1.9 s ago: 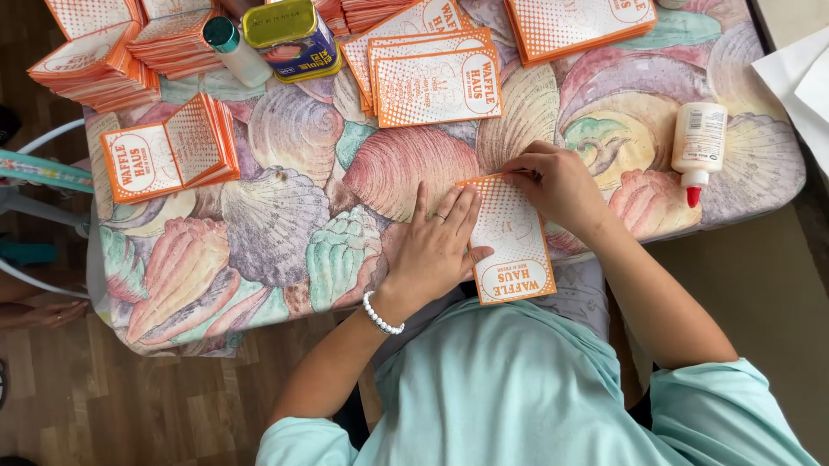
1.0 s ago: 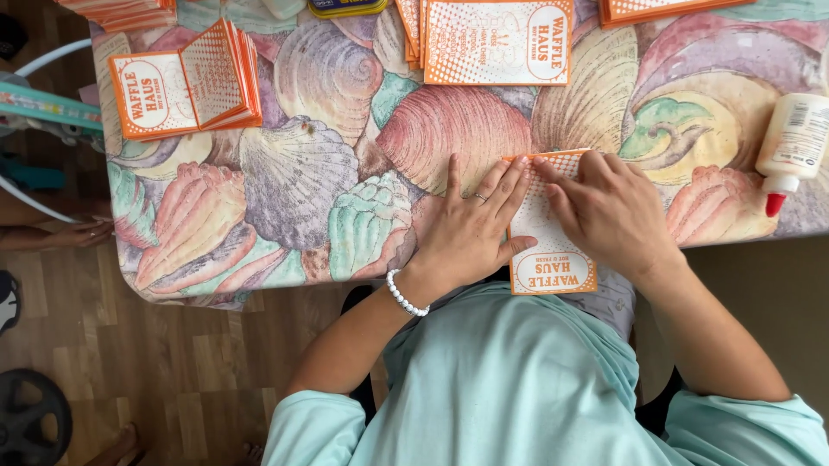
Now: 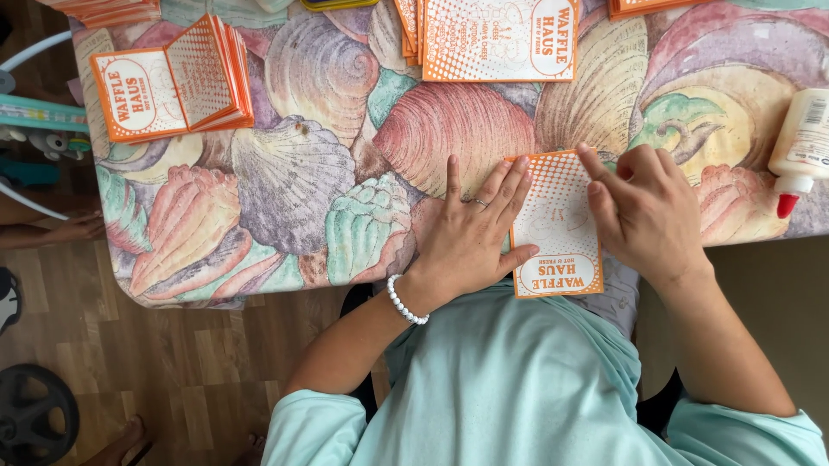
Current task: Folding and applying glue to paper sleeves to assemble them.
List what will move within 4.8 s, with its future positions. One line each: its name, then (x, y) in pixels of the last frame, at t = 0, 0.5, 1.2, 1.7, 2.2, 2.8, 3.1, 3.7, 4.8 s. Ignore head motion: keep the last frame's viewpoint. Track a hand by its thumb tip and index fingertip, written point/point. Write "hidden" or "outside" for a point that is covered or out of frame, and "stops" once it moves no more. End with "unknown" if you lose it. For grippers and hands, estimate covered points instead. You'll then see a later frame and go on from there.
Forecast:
orange and white Waffle Haus paper sleeve: (554, 224) (554, 224) (568, 266) (623, 265) (616, 239) (627, 251) (636, 255) (627, 254) (576, 202)
left hand: (541, 248)/(531, 173) (542, 251)/(531, 173) (544, 251)/(536, 198) (573, 237)/(565, 229) (526, 210)/(520, 202) (530, 240)/(526, 225) (531, 245)/(530, 229) (526, 245)/(526, 235) (531, 265)/(514, 195)
right hand: (593, 185)/(580, 148) (590, 178)/(569, 150) (591, 297)/(678, 241) (661, 283)/(744, 211) (668, 239)/(758, 168) (703, 231)/(819, 169) (716, 224)/(827, 163) (720, 222)/outside (613, 155)/(629, 132)

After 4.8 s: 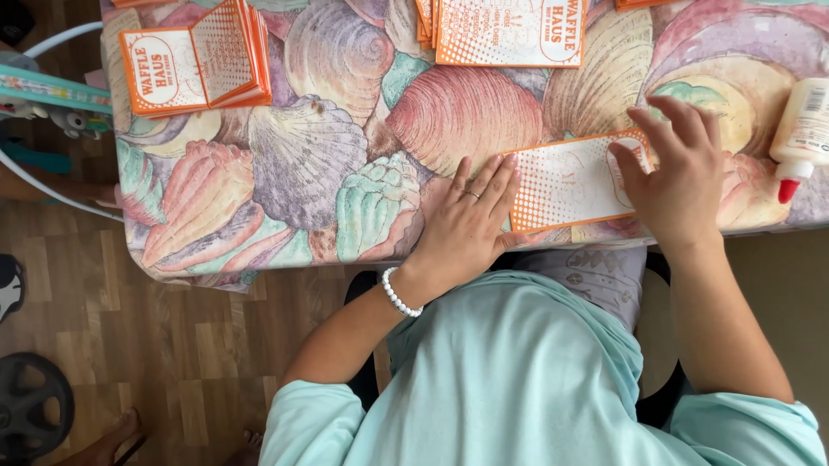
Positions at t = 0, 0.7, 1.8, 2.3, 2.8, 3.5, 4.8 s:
orange and white Waffle Haus paper sleeve: (579, 181) (579, 179) (578, 181) (577, 182) (585, 180) (575, 216) (569, 248)
left hand: (534, 242)/(519, 174) (535, 240)/(518, 170) (536, 241)/(518, 173) (536, 240)/(517, 170) (536, 241)/(519, 173) (522, 239)/(501, 176) (559, 247)/(552, 239)
right hand: (616, 138)/(632, 113) (552, 182)/(543, 153) (583, 166)/(577, 139) (588, 156)/(573, 133) (695, 132)/(675, 122) (638, 226)/(652, 189) (581, 229)/(592, 231)

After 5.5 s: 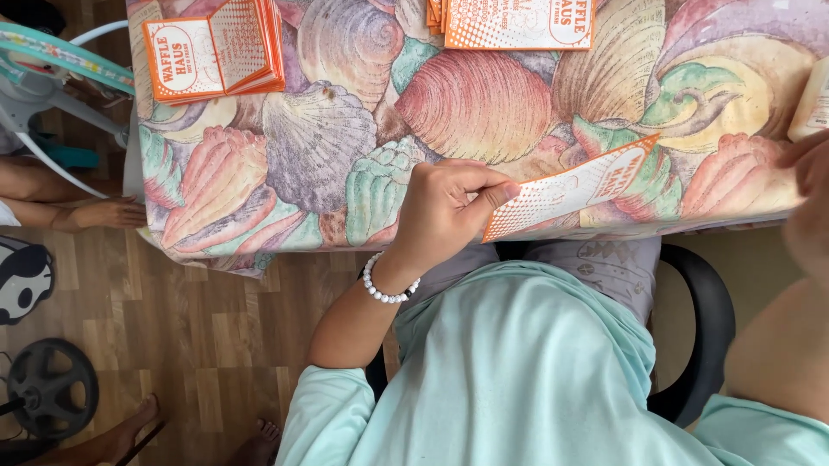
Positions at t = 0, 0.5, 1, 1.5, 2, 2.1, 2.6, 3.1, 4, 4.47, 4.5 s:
orange and white Waffle Haus paper sleeve: (570, 190) (563, 203) (565, 201) (572, 201) (572, 201) (571, 202) (574, 199) (585, 196) (587, 173) (597, 159) (597, 160)
left hand: (516, 189)/(513, 189) (523, 188)/(520, 190) (524, 187)/(521, 187) (531, 188)/(527, 190) (531, 189)/(526, 191) (532, 189)/(527, 191) (538, 191)/(532, 191) (543, 189)/(537, 190) (503, 171)/(502, 169) stops

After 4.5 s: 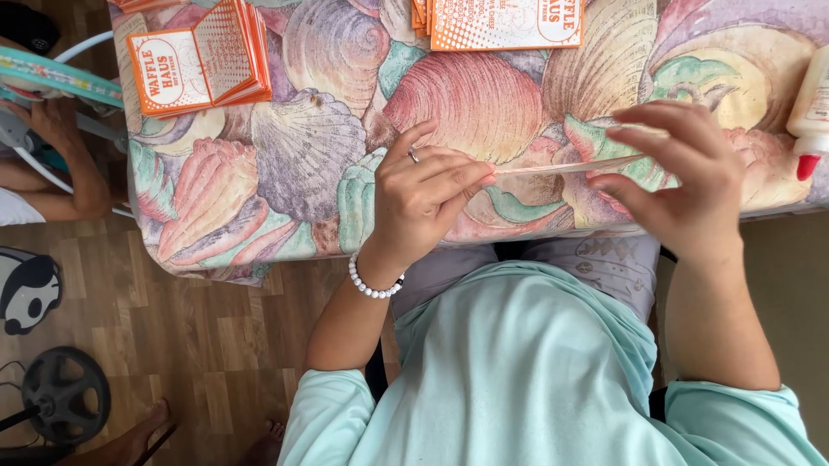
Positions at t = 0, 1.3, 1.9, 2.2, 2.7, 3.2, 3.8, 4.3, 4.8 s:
orange and white Waffle Haus paper sleeve: (576, 167) (609, 141) (717, 73) stops
orange and white Waffle Haus paper sleeve: (506, 18) (506, 18) (500, 7) (500, 15) (537, 63) (595, 146) (542, 138) (376, 151) (373, 136)
orange and white Waffle Haus paper sleeve: hidden hidden hidden hidden outside outside outside outside (534, 109)
left hand: (490, 176)/(490, 175) (475, 152)/(481, 159) (463, 47)/(473, 55) (497, 75)/(485, 49) (536, 96)/(528, 98) (552, 172)/(550, 173) (452, 163)/(446, 176) (318, 178)/(314, 187) (423, 162)/(398, 124)
right hand: (589, 186)/(613, 133) (676, 96)/(683, 57) (694, 86)/(745, 32) (636, 148)/(690, 113) (635, 149)/(666, 115) (552, 218)/(587, 154) (618, 156)/(667, 92) (478, 67)/outside (522, 130)/(523, 75)

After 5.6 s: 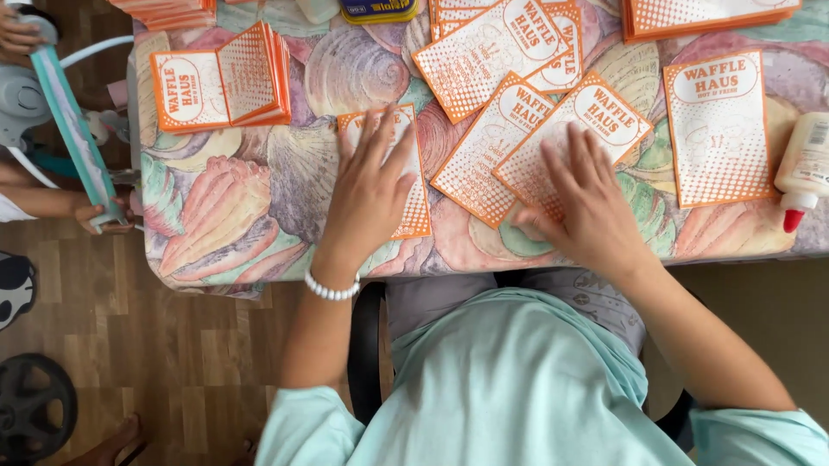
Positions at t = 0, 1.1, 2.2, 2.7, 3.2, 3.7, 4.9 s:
orange and white Waffle Haus paper sleeve: (383, 173) (383, 178) (383, 178) (353, 208) (332, 204) (330, 204) (337, 203)
orange and white Waffle Haus paper sleeve: (495, 149) (503, 153) (445, 192) (431, 182) stops
orange and white Waffle Haus paper sleeve: (573, 149) (616, 172) (616, 172) (616, 172) (616, 172) (612, 164) (617, 161)
orange and white Waffle Haus paper sleeve: (490, 54) (490, 54) (499, 35) (492, 47) (522, 169) stops
left hand: (419, 169)/(418, 122) (496, 148)/(516, 110) (440, 237)/(447, 185) (408, 230)/(418, 184) (384, 223)/(388, 174) (397, 223)/(391, 179) (617, 235)/(629, 216)
right hand: (517, 223)/(535, 155) (547, 169)/(585, 110) (495, 72)/(494, 42) (495, 51)/(488, 58) (568, 207)/(559, 212) (591, 212)/(613, 181) unknown

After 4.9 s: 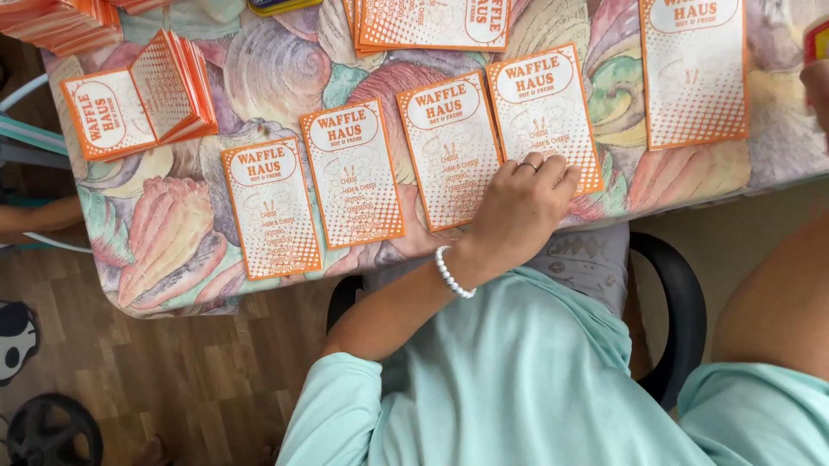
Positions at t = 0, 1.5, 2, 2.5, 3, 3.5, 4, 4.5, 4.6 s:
orange and white Waffle Haus paper sleeve: (694, 67) (694, 67) (694, 67) (694, 67) (694, 67) (694, 67) (758, 54) (754, 63) (754, 63)
orange and white Waffle Haus paper sleeve: (544, 123) (547, 115) (566, 121) (560, 124) (609, 111) (591, 121) (596, 118) stops
white glue bottle with red tip: hidden (611, 232) (620, 229) (619, 225) (645, 216) (719, 182) (807, 119) (779, 169) (774, 177)
left hand: (564, 199)/(571, 177) (584, 174)/(582, 174) (527, 194)/(509, 177) (598, 155)/(653, 156) (581, 160)/(565, 172) (528, 248)/(525, 200) (530, 250)/(528, 197) (531, 244)/(524, 195) (529, 240)/(524, 203)

